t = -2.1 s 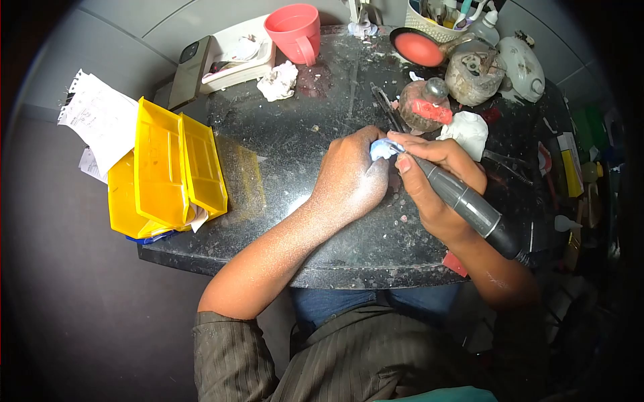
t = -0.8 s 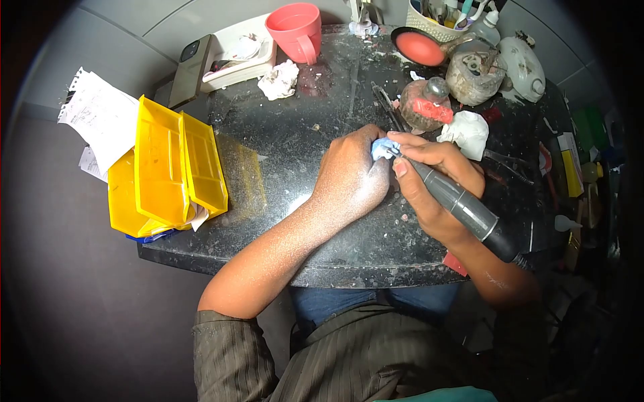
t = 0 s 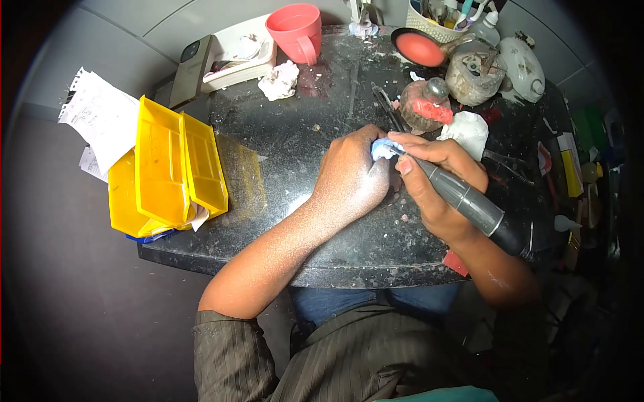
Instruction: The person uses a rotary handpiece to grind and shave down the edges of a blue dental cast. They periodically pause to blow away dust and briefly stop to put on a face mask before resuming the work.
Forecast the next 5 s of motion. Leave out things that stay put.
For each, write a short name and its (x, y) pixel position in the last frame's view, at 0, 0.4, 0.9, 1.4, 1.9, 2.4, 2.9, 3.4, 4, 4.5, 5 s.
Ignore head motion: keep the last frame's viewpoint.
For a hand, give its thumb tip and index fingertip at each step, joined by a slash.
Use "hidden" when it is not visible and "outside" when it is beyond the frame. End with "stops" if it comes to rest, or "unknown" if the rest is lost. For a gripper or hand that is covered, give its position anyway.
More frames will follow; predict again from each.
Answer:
left hand: (379, 156)/(383, 146) (377, 157)/(378, 142) (374, 159)/(374, 130) unknown

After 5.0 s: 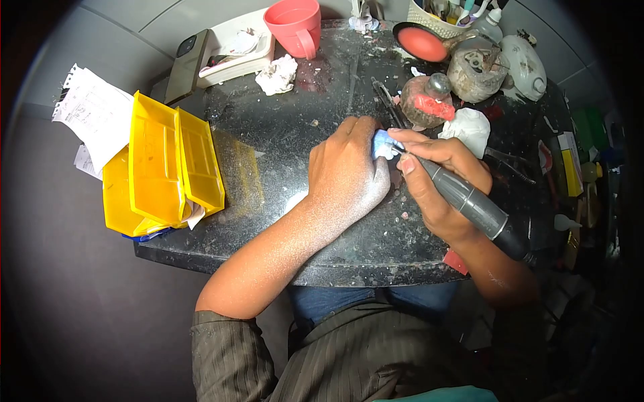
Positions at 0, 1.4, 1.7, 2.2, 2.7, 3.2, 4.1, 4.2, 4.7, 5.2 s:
blue dental cast: (383, 145) (431, 183) (451, 184) (453, 175) (443, 170) (442, 161) (419, 153) (422, 155) (440, 159) (446, 156)
gray rotary handpiece: (470, 202) (491, 186) (501, 188) (511, 181) (506, 175) (510, 175) (497, 174) (499, 173) (505, 181) (514, 181)
left hand: (376, 155)/(374, 132) (210, 28)/(166, 45) (210, 45)/(166, 57) (210, 46)/(166, 49) (210, 45)/(166, 51) (249, 8)/(193, 14) (282, 53)/(289, 58) (205, 26)/(197, 32) (214, 40)/(172, 50) outside/(236, 0)
right hand: (407, 162)/(413, 151) (441, 154)/(446, 131) (457, 153)/(467, 132) (460, 143)/(472, 122) (453, 142)/(464, 122) (453, 134)/(464, 111) (434, 133)/(442, 113) (438, 137)/(446, 117) (450, 141)/(456, 117) (457, 135)/(467, 113)

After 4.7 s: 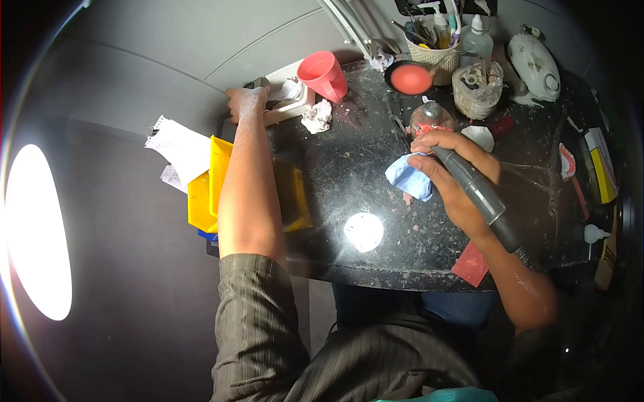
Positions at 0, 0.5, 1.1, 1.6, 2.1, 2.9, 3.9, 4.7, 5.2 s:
blue dental cast: (410, 177) (410, 174) (401, 160) (402, 163) (395, 162) (391, 167) (396, 173) stops
gray rotary handpiece: (476, 189) (481, 187) (478, 175) (466, 179) (457, 182) (467, 190) (460, 195) stops
left hand: (266, 88)/(235, 96) (274, 68)/(266, 74) (412, 179)/(404, 141) (411, 187)/(408, 145) (385, 175)/(412, 146) (350, 165)/(412, 157) (418, 219)/(403, 155) stops
right hand: (417, 161)/(421, 141) (420, 156)/(424, 137) (448, 152)/(434, 132) (431, 169)/(436, 155) (435, 173)/(434, 158) (426, 176)/(433, 163) (422, 181)/(426, 167) stops

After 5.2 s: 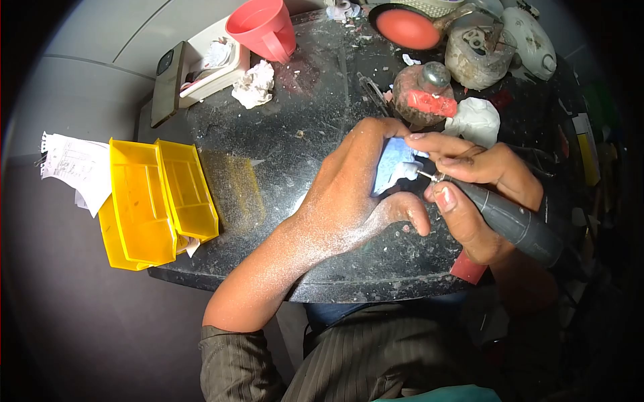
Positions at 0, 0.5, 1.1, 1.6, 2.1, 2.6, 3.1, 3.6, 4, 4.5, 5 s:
left hand: (430, 236)/(400, 133) (428, 234)/(398, 132) (431, 237)/(402, 134) (432, 239)/(401, 135) (428, 234)/(398, 130) (430, 236)/(397, 136) (435, 232)/(398, 140) (432, 233)/(392, 138) (435, 231)/(394, 141) (436, 233)/(389, 134) (433, 225)/(386, 134)
right hand: (446, 192)/(452, 171) (446, 189)/(450, 170) (446, 192)/(452, 171) (448, 189)/(454, 167) (447, 189)/(452, 170) (440, 186)/(445, 168) (435, 185)/(440, 166) (434, 186)/(439, 165) (432, 185)/(436, 163) (436, 183)/(441, 164) (432, 184)/(438, 168)

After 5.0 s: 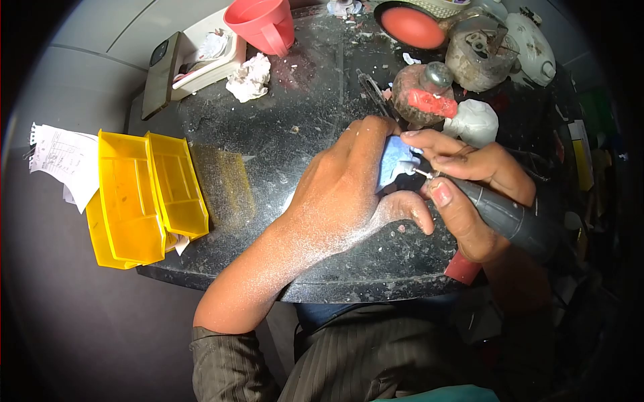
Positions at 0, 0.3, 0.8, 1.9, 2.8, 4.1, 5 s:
blue dental cast: (396, 161) (396, 160) (396, 160) (392, 160) (386, 194) stops
left hand: (432, 226)/(386, 132) (434, 228)/(386, 130) (432, 226)/(385, 133) (442, 209)/(396, 146) (323, 96)/(384, 194) (327, 95)/(384, 192) (332, 96)/(380, 189)
right hand: (434, 185)/(441, 169) (433, 189)/(439, 171) (434, 185)/(442, 166) (453, 180)/(455, 161) (440, 206)/(446, 180) (441, 205)/(446, 185) (438, 200)/(438, 183)

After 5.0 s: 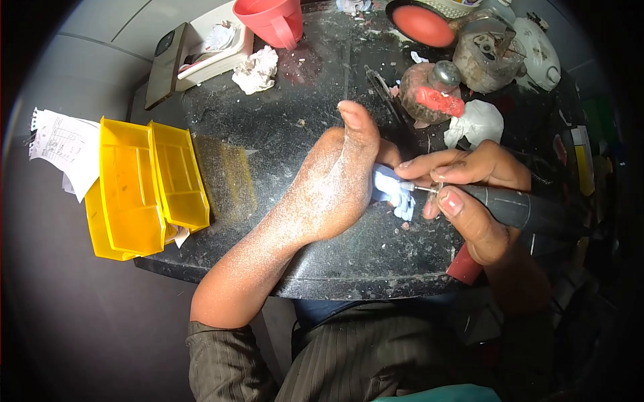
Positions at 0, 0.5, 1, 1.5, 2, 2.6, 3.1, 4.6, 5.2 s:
blue dental cast: (392, 189) (394, 186) (396, 182) (405, 150) stops
left hand: (347, 86)/(387, 185) (347, 90)/(387, 179) (348, 93)/(395, 180) (374, 147)/(404, 137) (368, 168)/(402, 136) (441, 236)/(396, 115) (440, 237)/(396, 117) (440, 232)/(394, 124) (439, 225)/(391, 122)
right hand: (446, 196)/(446, 179) (449, 197)/(448, 175) (459, 191)/(458, 169) (453, 176)/(461, 155) (456, 181)/(460, 160) (452, 176)/(463, 153) (449, 181)/(461, 158) (447, 179)/(456, 156) (446, 175)/(456, 156)

